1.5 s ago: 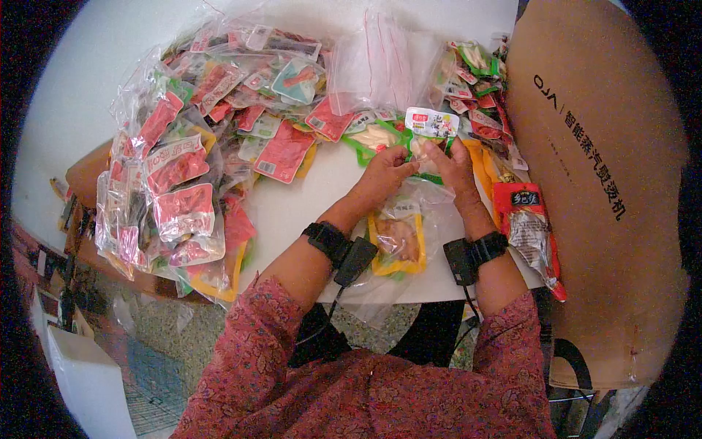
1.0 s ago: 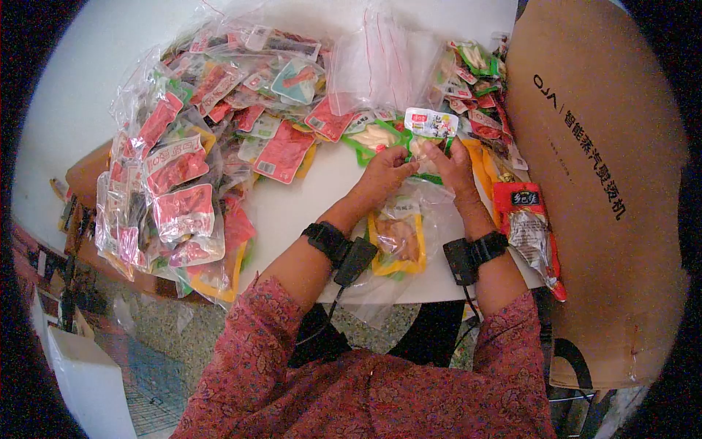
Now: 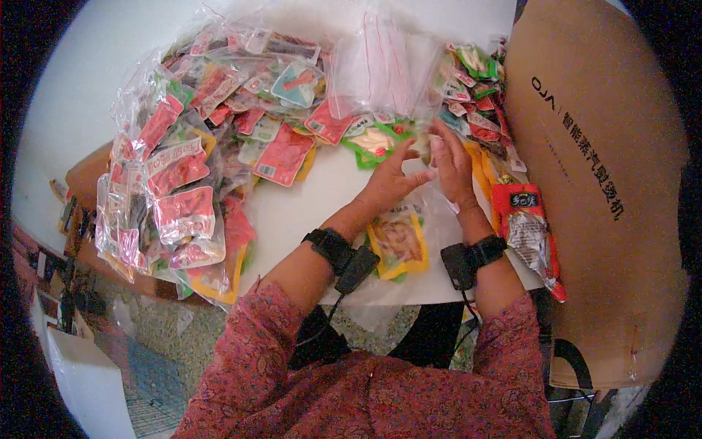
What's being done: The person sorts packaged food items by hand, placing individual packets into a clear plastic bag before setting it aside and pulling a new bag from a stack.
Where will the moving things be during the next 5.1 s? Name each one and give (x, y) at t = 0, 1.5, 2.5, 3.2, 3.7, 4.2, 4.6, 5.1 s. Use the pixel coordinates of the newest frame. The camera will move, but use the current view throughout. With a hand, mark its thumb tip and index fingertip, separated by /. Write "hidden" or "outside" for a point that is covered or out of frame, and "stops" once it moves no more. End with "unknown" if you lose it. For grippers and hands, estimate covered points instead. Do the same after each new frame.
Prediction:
green and white snack packet: (423, 147) (436, 157) (434, 153) (373, 220) (364, 220) (360, 222) (365, 225) (369, 236)
large orange duck leg packet: (484, 170) (484, 170) (484, 170) (484, 170) (484, 170) (443, 162) (438, 145) (414, 173)
left hand: (427, 170)/(418, 146) (428, 173)/(429, 165) (416, 168)/(411, 164) (407, 155)/(405, 157) (402, 166)/(402, 168) (400, 169)/(399, 170) (402, 169)/(400, 161) (392, 143)/(399, 152)
right hand: (435, 140)/(437, 130) (454, 134)/(449, 130) (454, 136)/(450, 127) (413, 166)/(404, 171) (443, 148)/(449, 138) (446, 165)/(451, 136) (453, 137)/(456, 109) (441, 137)/(437, 122)

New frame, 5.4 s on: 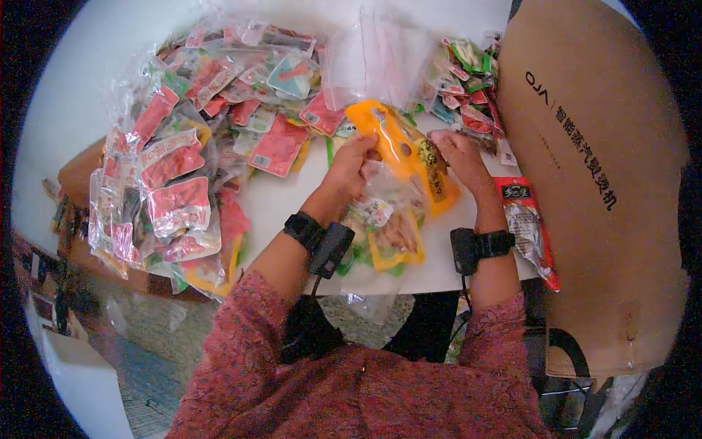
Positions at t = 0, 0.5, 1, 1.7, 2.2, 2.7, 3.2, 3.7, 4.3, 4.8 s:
large orange duck leg packet: (406, 154) (413, 160) (409, 106) (403, 154) (424, 122) (428, 120) (428, 122) (429, 115) (386, 98) (387, 99)
left hand: (380, 138)/(384, 137) (367, 124)/(371, 122) (395, 137)/(400, 139) (373, 128)/(397, 134) (394, 142)/(402, 146) (388, 137)/(393, 143) (387, 136)/(393, 140) (401, 155)/(408, 151) (351, 119)/(368, 117) (346, 116)/(370, 115)
right hand: (438, 136)/(435, 135) (450, 131)/(440, 129) (453, 124)/(446, 111) (446, 127)/(434, 125) (472, 124)/(463, 111) (471, 124)/(458, 110) (470, 125)/(460, 113) (480, 126)/(470, 118) (445, 130)/(414, 125) (438, 136)/(411, 125)

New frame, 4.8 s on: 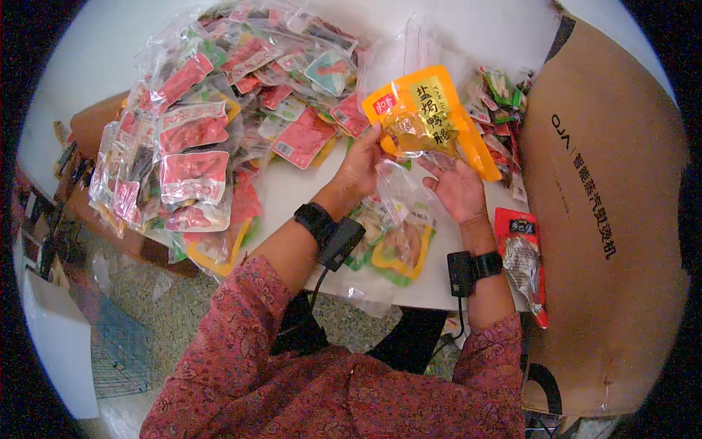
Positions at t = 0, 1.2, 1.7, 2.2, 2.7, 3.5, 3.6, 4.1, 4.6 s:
large orange duck leg packet: (424, 115) (425, 118) (421, 121) (423, 119) (426, 119) (430, 120) (431, 135) (419, 148) (404, 140)
left hand: (378, 122)/(400, 126) (388, 129)/(401, 131) (392, 151)/(394, 151) (385, 123)/(404, 129) (384, 126)/(406, 128) (385, 124)/(406, 131) (383, 122)/(405, 131) (395, 137)/(406, 134) (380, 130)/(390, 127)
right hand: (463, 160)/(439, 144) (466, 159)/(445, 144) (466, 163)/(443, 149) (466, 159)/(448, 140) (470, 160)/(449, 146) (468, 159)/(454, 145) (466, 164)/(458, 144) (469, 158)/(459, 141) (470, 157)/(491, 139)

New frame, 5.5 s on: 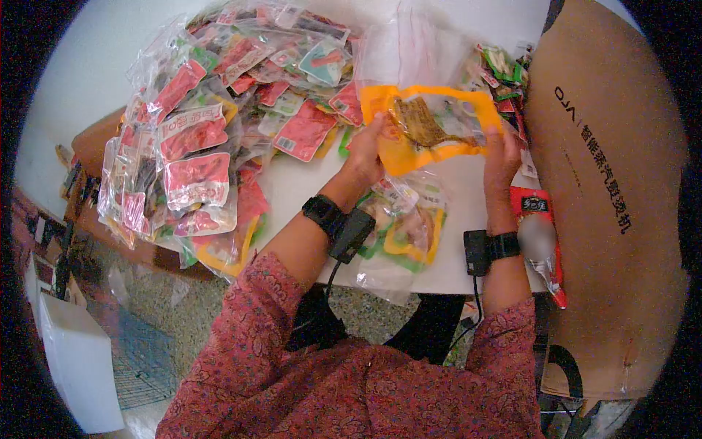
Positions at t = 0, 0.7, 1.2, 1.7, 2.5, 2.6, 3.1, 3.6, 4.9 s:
green and white snack packet: (381, 212) (378, 210) (379, 221) (381, 216) (389, 241) (383, 242) (367, 245) (368, 276) hidden
clear zip bag with snack packets: (403, 226) (400, 219) (400, 227) (404, 220) (420, 235) (414, 235) (404, 234) (419, 238) (403, 232)
large orange duck leg packet: (428, 127) (407, 124) (427, 151) (463, 124) (457, 165) (451, 175) (430, 204) (419, 236) (396, 238)
left hand: (385, 114)/(401, 114) (365, 115)/(383, 116) (390, 124)/(406, 130) (413, 139)/(422, 150) (444, 155)/(442, 152) (438, 153)/(435, 149) (450, 189)/(452, 189) (482, 150)/(476, 141) (421, 136)/(425, 137)
right hand: (492, 128)/(491, 125) (497, 136)/(508, 111) (443, 157)/(454, 109) (471, 136)/(476, 120) (494, 132)/(482, 121) (483, 141)/(466, 131) (463, 141)/(447, 138) (452, 197)/(436, 188) (446, 220)/(440, 221)

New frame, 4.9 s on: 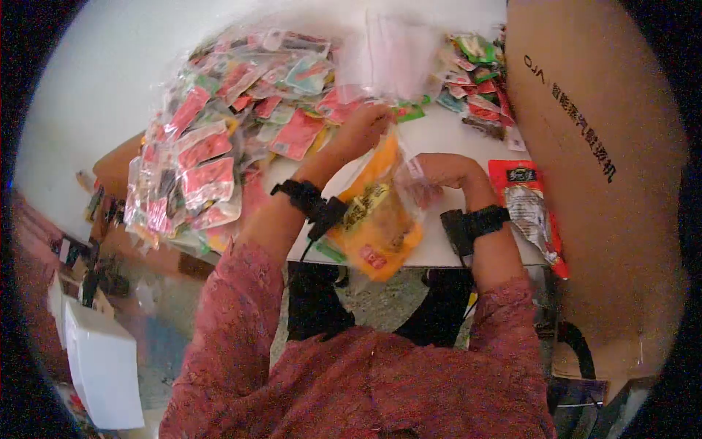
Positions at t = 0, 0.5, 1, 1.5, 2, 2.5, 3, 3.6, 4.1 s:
clear zip bag with snack packets: (378, 209) (399, 200) (399, 203) (397, 203) (399, 201) (388, 203) (397, 209) stops
large orange duck leg packet: (373, 215) (395, 205) (398, 206) (398, 205) (398, 204) (391, 206) (395, 209) stops
red and white snack packet: hidden hidden hidden hidden (427, 90) (398, 109) (402, 112) (394, 107) (390, 106)
left hand: (386, 123)/(390, 123) (377, 127)/(381, 127) (380, 131)/(384, 129) (390, 128)/(393, 135) (387, 124)/(394, 131) (388, 122)/(397, 126) (401, 139)/(403, 135) (397, 138)/(395, 119) (403, 142)/(394, 115)
right hand: (414, 192)/(415, 196) (409, 155)/(408, 158) (455, 115)/(456, 111) (458, 119)/(467, 102) (434, 70)/(435, 67) (410, 102)/(403, 98) (419, 99)/(409, 98) (405, 107)/(410, 103) (397, 109)/(391, 109)

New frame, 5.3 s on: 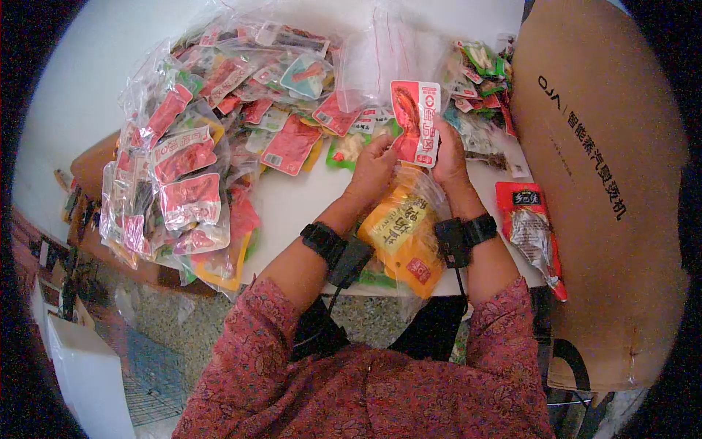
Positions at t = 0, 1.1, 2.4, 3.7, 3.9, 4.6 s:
red and white snack packet: (415, 123) (403, 116) (420, 126) (419, 120) (433, 131) (450, 128)
left hand: (400, 148)/(406, 146) (394, 142)/(397, 145) (402, 140)/(412, 142) (402, 142)/(414, 160) (391, 136)/(409, 154) (402, 149)/(409, 152)
right hand: (438, 117)/(421, 113) (417, 125)/(410, 115) (455, 111)/(454, 105) (439, 113)/(438, 96) (444, 114)/(444, 96) (461, 109)/(464, 104)

